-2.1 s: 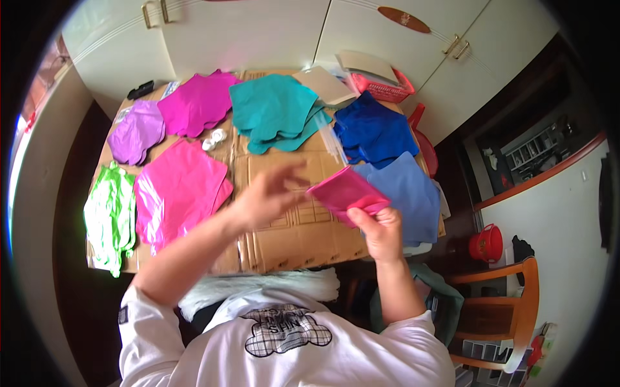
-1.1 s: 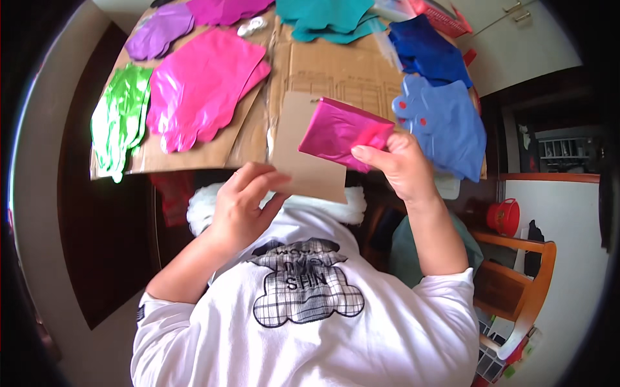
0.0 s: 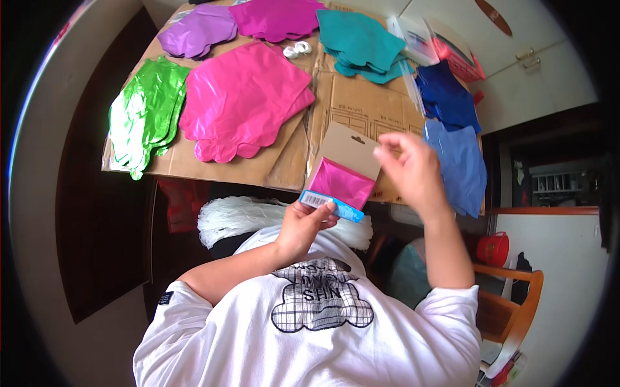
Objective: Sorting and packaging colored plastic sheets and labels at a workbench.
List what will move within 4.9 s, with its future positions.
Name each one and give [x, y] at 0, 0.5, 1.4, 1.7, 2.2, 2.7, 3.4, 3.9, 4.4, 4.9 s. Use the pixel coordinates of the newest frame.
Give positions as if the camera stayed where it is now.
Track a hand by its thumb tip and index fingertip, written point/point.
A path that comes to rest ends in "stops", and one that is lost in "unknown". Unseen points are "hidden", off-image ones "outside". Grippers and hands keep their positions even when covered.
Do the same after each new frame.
folded pink foil balloon: [342, 185] [343, 193] [338, 212] [337, 213] [341, 201] [335, 196] [336, 193] [332, 196] [332, 197] [297, 216]
cardboard backing card with blue barcode strip: [343, 172] [347, 169] [345, 181] [346, 187] [346, 188] [346, 185] [346, 183] [352, 171] [353, 169] [314, 205]
small white ribbon coil: [303, 47] [312, 45] [347, 196] hidden hidden hidden hidden hidden hidden hidden
clear plastic packaging bag: hidden hidden hidden hidden hidden hidden hidden hidden [424, 40] [376, 140]
left hand: [330, 202]/[334, 204] [330, 206]/[337, 206] [326, 216]/[331, 210] [325, 220]/[331, 213] [325, 218]/[328, 215] [324, 212]/[328, 212] [326, 210]/[328, 209] [320, 212]/[322, 213] [319, 211]/[323, 212] [284, 234]/[287, 230]
right hand: [381, 151]/[385, 141] [317, 46]/[317, 44] [356, 205]/[351, 200] [346, 217]/[338, 209] [344, 194]/[339, 206] [338, 196]/[342, 189] [338, 193]/[346, 176] [416, 44]/[425, 47] [423, 29]/[422, 29] [398, 151]/[391, 155]

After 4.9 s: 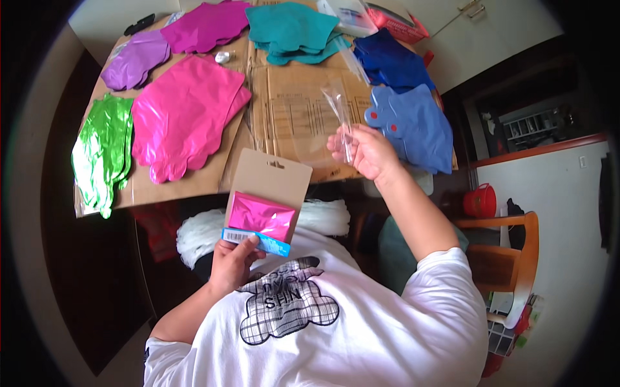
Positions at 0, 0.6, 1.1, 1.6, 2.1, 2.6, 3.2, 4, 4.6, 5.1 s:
folded pink foil balloon: [262, 217] [289, 216] [335, 242] [315, 213] [318, 205] [322, 206] [335, 191] [316, 222] [316, 200] [313, 196]
cardboard backing card with blue barcode strip: [267, 201] [290, 203] [324, 232] [305, 206] [311, 197] [314, 198] [328, 185] [305, 215] [311, 193] [310, 187]
clear plastic packaging bag: [318, 121] [293, 137] [293, 137] [294, 133] [299, 133] [300, 134] [297, 132] [299, 139] stops
left hand: [254, 237]/[255, 233] [280, 238]/[285, 237] [265, 154]/[266, 140] [272, 149]/[271, 144] [278, 154]/[283, 150] [280, 153]/[284, 149] [268, 166]/[278, 154] [276, 152]/[279, 145] [277, 167]/[282, 156] [266, 169]/[278, 156]
right hand: [347, 126]/[340, 132] [300, 227]/[295, 223] [353, 241]/[335, 233] [331, 211]/[318, 209] [335, 205]/[323, 202] [339, 204]/[328, 204] [351, 189]/[341, 190] [334, 216]/[322, 218] [330, 201]/[323, 200] [327, 198]/[319, 197]

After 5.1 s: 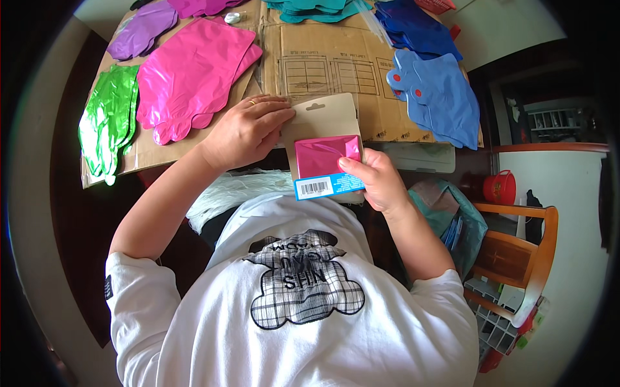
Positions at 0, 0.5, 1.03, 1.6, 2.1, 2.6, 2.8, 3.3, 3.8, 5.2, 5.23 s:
folded pink foil balloon: [327, 157] [324, 151] [326, 148] [328, 148] [330, 148] [328, 146] [326, 144] [326, 145] [325, 145] [316, 131] [316, 131]
cardboard backing card with blue barcode strip: [325, 146] [322, 143] [322, 140] [321, 138] [322, 139] [321, 137] [322, 136] [321, 136] [322, 136] [309, 124] [309, 124]
clear plastic packaging bag: [310, 93] [309, 94] [310, 92] [312, 92] [312, 92] [312, 92] [312, 92] [312, 92] [314, 92] [297, 85] [296, 85]
left hand: [276, 125]/[290, 111] [282, 130]/[290, 119] [285, 135]/[293, 121] [291, 162]/[313, 146] [290, 163]/[311, 148] [287, 164]/[308, 150] [278, 134]/[290, 117] [295, 127]/[298, 115] [302, 118]/[298, 115] stops
right hand: [342, 159]/[334, 159] [339, 153]/[335, 154] [342, 151]/[360, 141] [340, 149]/[348, 141] [342, 183]/[345, 174] [334, 175]/[332, 163] [337, 174]/[334, 162] [335, 172]/[332, 158] [332, 175]/[332, 160] [329, 159]/[329, 147] [329, 159]/[329, 148]

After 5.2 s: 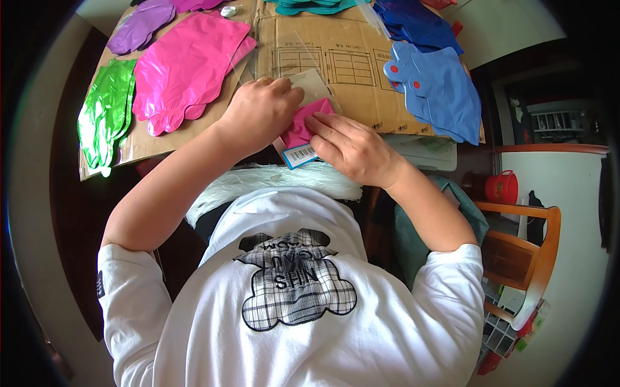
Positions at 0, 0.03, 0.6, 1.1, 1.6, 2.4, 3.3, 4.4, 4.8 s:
folded pink foil balloon: [308, 122] [308, 122] [308, 118] [305, 113] [335, 118] [316, 102] [292, 99] [281, 120] [285, 144]
cardboard backing card with blue barcode strip: [301, 114] [301, 114] [301, 110] [296, 105] [329, 108] [311, 95] [285, 91] [276, 114] [283, 133]
clear plastic packaging bag: [289, 75] [288, 75] [286, 72] [281, 68] [317, 68] [304, 71] [278, 78] [270, 109] [279, 126]
left hand: [289, 108]/[288, 102] [291, 108]/[290, 103] [293, 110]/[299, 101] [278, 107]/[275, 106] [310, 112]/[316, 103] [281, 96]/[288, 88] [283, 115]/[291, 107] [257, 148]/[272, 139] [257, 167]/[271, 162]
right hand: [322, 150]/[322, 138] [322, 150]/[322, 139] [326, 143]/[325, 131] [323, 136]/[325, 127] [345, 144]/[346, 132] [327, 132]/[323, 118] [318, 117]/[311, 110] [297, 160]/[284, 137] [325, 164]/[334, 144]

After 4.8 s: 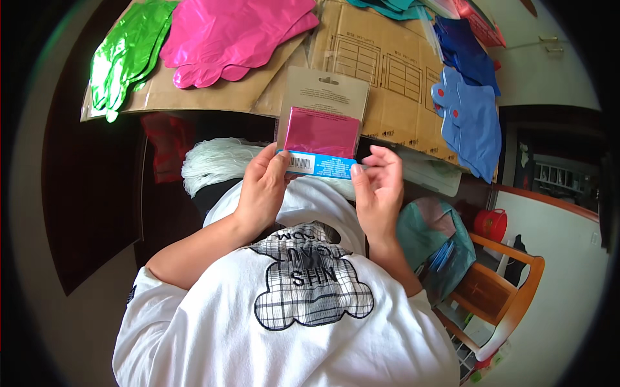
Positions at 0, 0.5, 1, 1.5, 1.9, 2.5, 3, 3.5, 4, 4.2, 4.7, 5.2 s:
folded pink foil balloon: [322, 134] [323, 135] [320, 131] [324, 126] [327, 127] [337, 116] [342, 114] [345, 115] [344, 111] [345, 104] [352, 73] [351, 75]
cardboard backing card with blue barcode strip: [323, 122] [327, 123] [324, 119] [328, 116] [331, 116] [342, 105] [346, 106] [349, 103] [343, 102] [343, 97] [350, 67] [348, 67]
clear plastic packaging bag: [324, 113] [329, 117] [326, 115] [329, 115] [331, 115] [342, 106] [346, 107] [348, 105] [342, 104] [342, 99] [350, 69] [349, 71]
left hand: [286, 149]/[301, 147] [283, 146]/[295, 148] [292, 137]/[289, 138] [284, 137]/[295, 140] [288, 133]/[296, 136] [295, 143]/[299, 148] [302, 139]/[304, 149] [315, 145]/[319, 147] [312, 142]/[316, 142] [310, 134]/[309, 132] [328, 109]/[338, 83] [326, 114]/[335, 87]
right hand: [356, 165]/[370, 147] [338, 161]/[337, 163] [335, 156]/[333, 159] [344, 153]/[337, 158] [339, 164]/[327, 161] [344, 158]/[331, 163] [346, 160]/[338, 151] [354, 156]/[344, 152] [356, 154]/[349, 157] [364, 148]/[350, 150] [375, 115]/[362, 124] [434, 50]/[439, 54]

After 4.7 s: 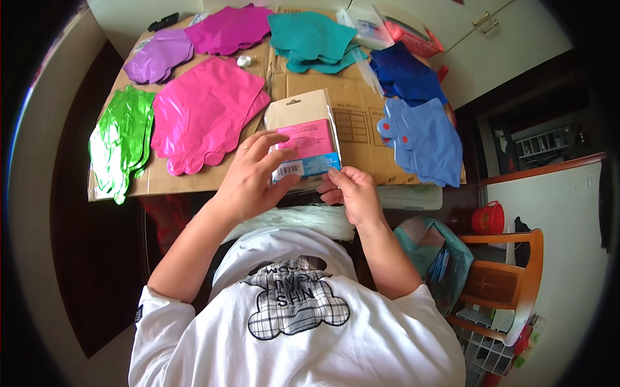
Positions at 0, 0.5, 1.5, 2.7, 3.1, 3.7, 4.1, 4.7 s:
translucent plastic straw: hidden [367, 72] [340, 194] [334, 188] [336, 140] [321, 125] [329, 133] [328, 137]
left hand: [291, 176]/[292, 154] [293, 178]/[294, 154] [300, 172]/[300, 162] [302, 165]/[302, 160] [304, 171]/[303, 165] [299, 170]/[306, 163] [302, 181]/[316, 178] [300, 181]/[316, 180]
right hand: [332, 168]/[324, 178] [373, 89]/[380, 90] [366, 222]/[362, 207] [356, 220]/[353, 205] [345, 177]/[346, 169] [352, 163]/[358, 161] [354, 182]/[356, 174] [353, 184]/[357, 178]

